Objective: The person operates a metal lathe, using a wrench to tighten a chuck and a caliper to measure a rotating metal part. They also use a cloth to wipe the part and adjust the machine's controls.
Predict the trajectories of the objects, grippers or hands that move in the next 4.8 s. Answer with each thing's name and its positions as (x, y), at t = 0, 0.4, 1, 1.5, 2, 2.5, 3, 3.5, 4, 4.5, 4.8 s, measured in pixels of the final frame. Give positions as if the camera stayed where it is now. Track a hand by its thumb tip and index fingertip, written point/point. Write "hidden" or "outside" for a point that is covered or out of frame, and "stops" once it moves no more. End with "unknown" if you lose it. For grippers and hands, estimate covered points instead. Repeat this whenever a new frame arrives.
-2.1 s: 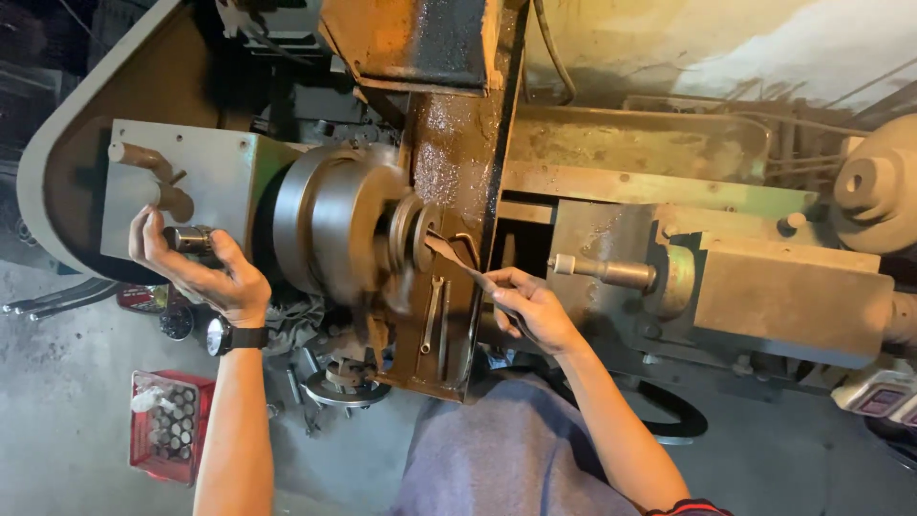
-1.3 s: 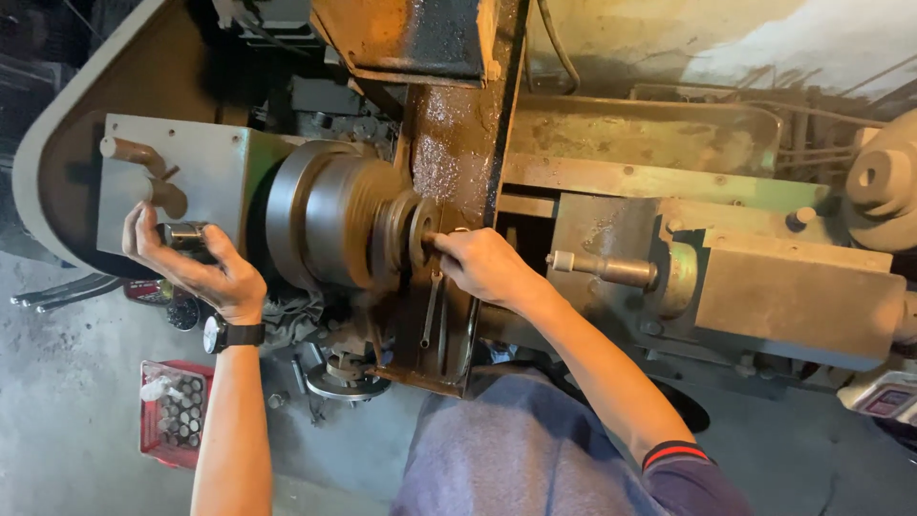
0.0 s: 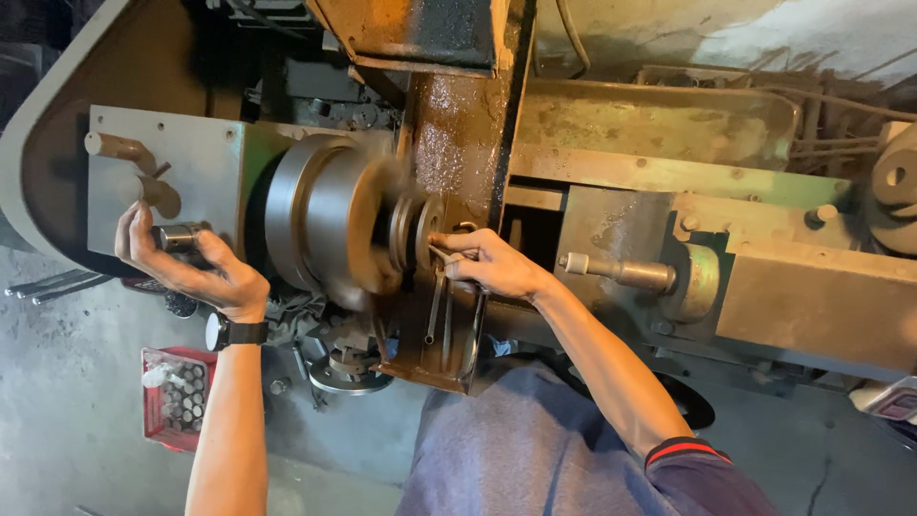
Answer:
flat metal scraper: (444, 257) (440, 256) (441, 254) (444, 254) (467, 271) (527, 381) (596, 404) (519, 437) (391, 465) (342, 415) (256, 395)
shiny steel pin with roller bearing: (178, 236) (178, 238) (180, 239) (182, 240) (167, 249) (158, 229) stops
left hand: (204, 230)/(144, 209) (202, 227)/(144, 207) (200, 228)/(142, 208) (204, 230)/(146, 211) (183, 263)/(117, 247) (520, 420)/(531, 401) (597, 446)/(598, 430) (529, 467)/(525, 454) (410, 478)/(411, 467) (356, 428)/(356, 425) (262, 400)/(266, 401)
right hand: (448, 272)/(424, 247) (442, 270)/(419, 252) (448, 271)/(425, 241) (451, 273)/(428, 242) (482, 311)/(475, 270) (548, 429)/(536, 427) (824, 368)/(886, 355) (610, 438)/(600, 424) (425, 477)/(419, 466) (330, 452)/(328, 441) (330, 446)/(330, 435)

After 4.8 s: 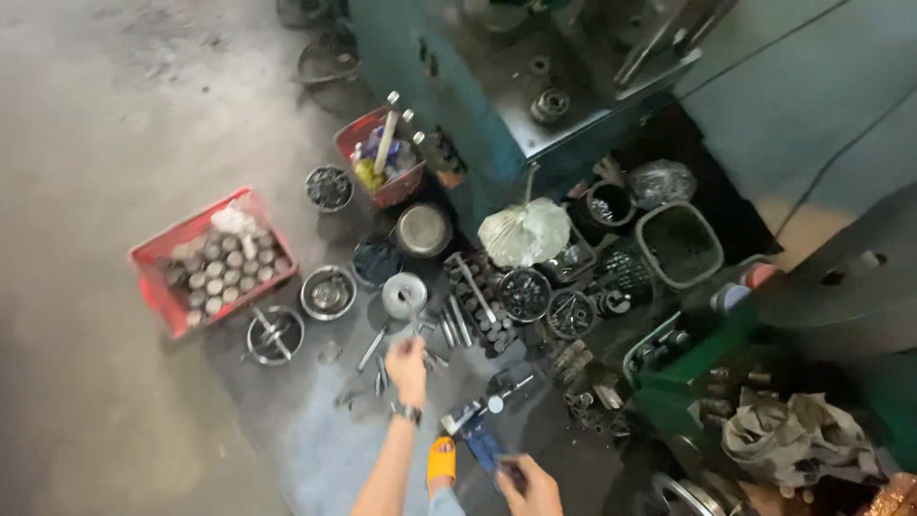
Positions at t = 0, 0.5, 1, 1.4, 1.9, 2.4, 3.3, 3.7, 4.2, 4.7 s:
grey-beige cloth rag: (795, 437) (795, 437) (795, 437) (725, 371) outside outside outside outside outside outside
round lathe chuck with clamped workpiece: outside outside outside outside outside outside outside outside outside (823, 389)
left hand: (419, 339)/(417, 341) (443, 255)/(450, 260) (611, 388)/(616, 381) (720, 353)/(735, 342) outside outside outside outside outside outside/(878, 337)
right hand: (501, 473)/(504, 462) (504, 463)/(508, 452) (606, 458)/(612, 448) outside outside outside outside outside outside (870, 515)/(899, 487)

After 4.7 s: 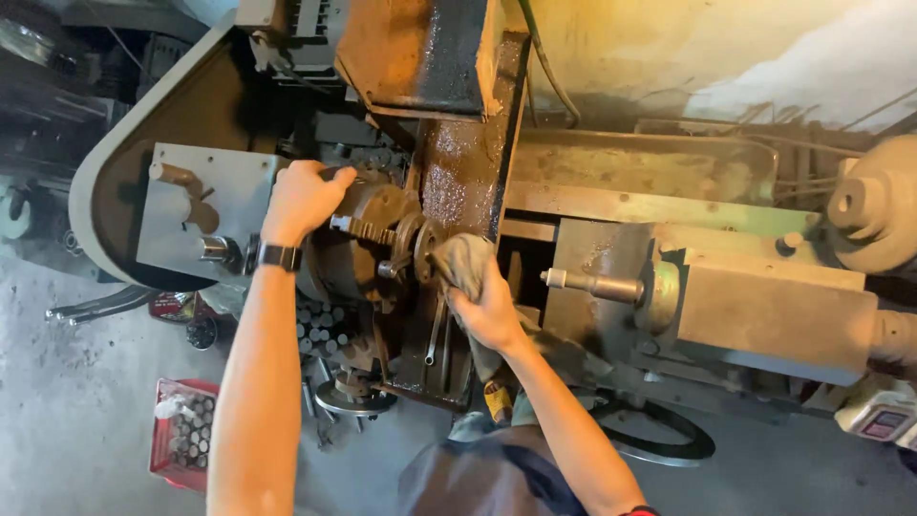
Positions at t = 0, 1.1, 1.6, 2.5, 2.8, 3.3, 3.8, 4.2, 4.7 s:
grey-beige cloth rag: (466, 268) (471, 286) (465, 272) (421, 367) (344, 333) (311, 277) (303, 316) stops
shiny steel pin with roller bearing: (218, 251) (218, 251) (218, 251) (218, 251) (218, 251) (237, 215) (367, 358) (480, 286) (452, 243)
round lathe chuck with clamped workpiece: (361, 236) (351, 231) (365, 219) (285, 247) (285, 247) (285, 247) (285, 247) (352, 221) (364, 217)
left hand: (355, 175)/(335, 175) (278, 248)/(279, 238) (339, 203)/(323, 187) (379, 423)/(405, 372) (304, 356)/(289, 350) (277, 321)/(250, 302) (354, 379)/(335, 346) (330, 230)/(314, 192) (337, 200)/(320, 176)
right hand: (453, 289)/(471, 241) (469, 270)/(453, 244) (451, 284)/(469, 235) (346, 421)/(336, 376) (282, 461)/(278, 406) (234, 233)/(224, 202) (377, 370)/(378, 340) (475, 305)/(476, 280) (451, 256)/(461, 231)

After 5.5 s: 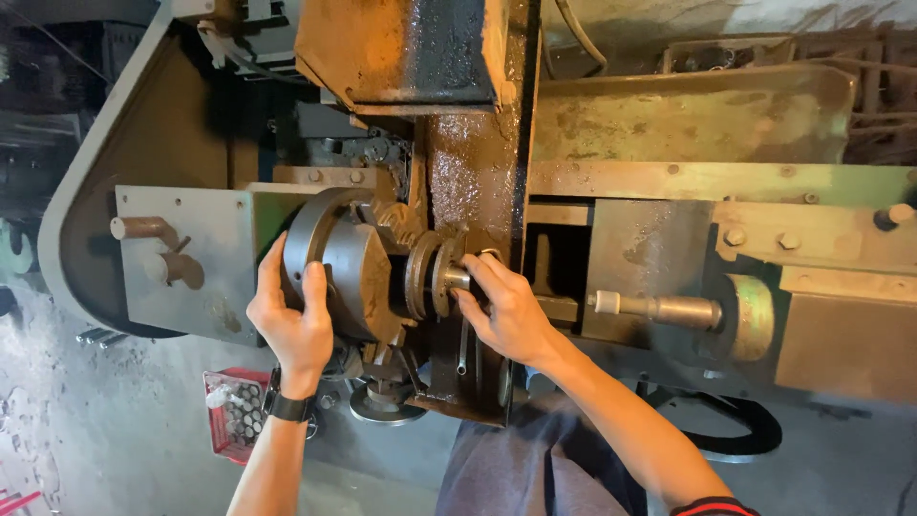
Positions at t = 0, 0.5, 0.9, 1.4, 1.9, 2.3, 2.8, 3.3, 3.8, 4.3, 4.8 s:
round lathe chuck with clamped workpiece: (347, 268) (353, 259) (353, 259) (353, 259) (353, 259) (353, 259) (364, 260) (409, 238) (372, 247) (367, 232) (367, 232)
thin metal rod tool: (479, 358) (479, 358) (479, 358) (479, 358) (479, 358) (479, 358) (479, 358) (479, 358) (496, 344) (430, 398) (442, 352)
left hand: (313, 261)/(287, 231) (421, 347)/(418, 313) (431, 324)/(448, 288) (436, 311)/(447, 295) (434, 317)/(438, 297) (449, 329)/(456, 299) (337, 204)/(301, 169) (359, 197)/(333, 175) (322, 273)/(279, 237) (486, 268)/(503, 249) (519, 210)/(529, 198)
right hand: (456, 292)/(461, 261) (465, 228)/(444, 220) (444, 203)/(410, 233) (443, 206)/(416, 232) (440, 212)/(414, 235) (452, 209)/(427, 232) (504, 304)/(505, 296) (494, 411)/(526, 382) (523, 352)/(527, 331) (459, 423)/(431, 402) (448, 354)/(439, 335)

